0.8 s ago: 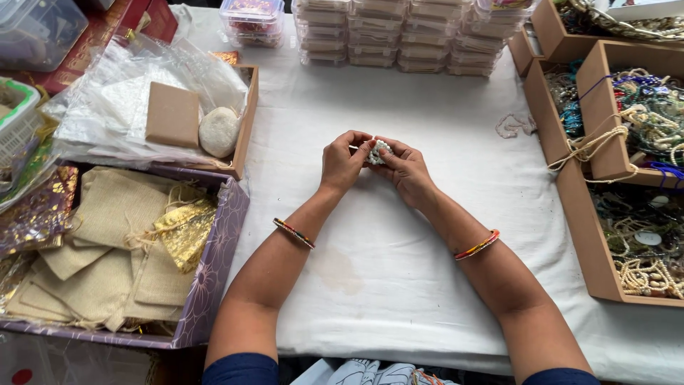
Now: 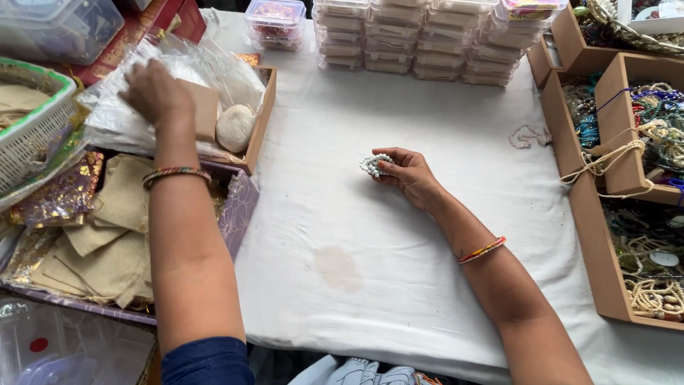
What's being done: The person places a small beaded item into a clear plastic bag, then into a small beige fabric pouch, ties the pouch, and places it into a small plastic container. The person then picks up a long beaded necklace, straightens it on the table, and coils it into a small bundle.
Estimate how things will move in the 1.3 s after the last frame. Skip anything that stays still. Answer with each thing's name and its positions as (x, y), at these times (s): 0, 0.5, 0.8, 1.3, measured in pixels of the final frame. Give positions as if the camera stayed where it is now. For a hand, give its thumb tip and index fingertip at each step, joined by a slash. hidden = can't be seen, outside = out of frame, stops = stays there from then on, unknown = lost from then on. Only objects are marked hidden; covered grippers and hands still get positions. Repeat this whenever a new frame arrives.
small white beaded bundle: (375, 165) (377, 166) (378, 165) (400, 139)
left hand: (170, 79)/(165, 74) (168, 97)/(153, 95) (160, 14)/(154, 11) (359, 120)/(364, 123)
right hand: (379, 162)/(372, 153) (381, 163)/(374, 154) (383, 163)/(375, 153) (400, 141)/(397, 129)

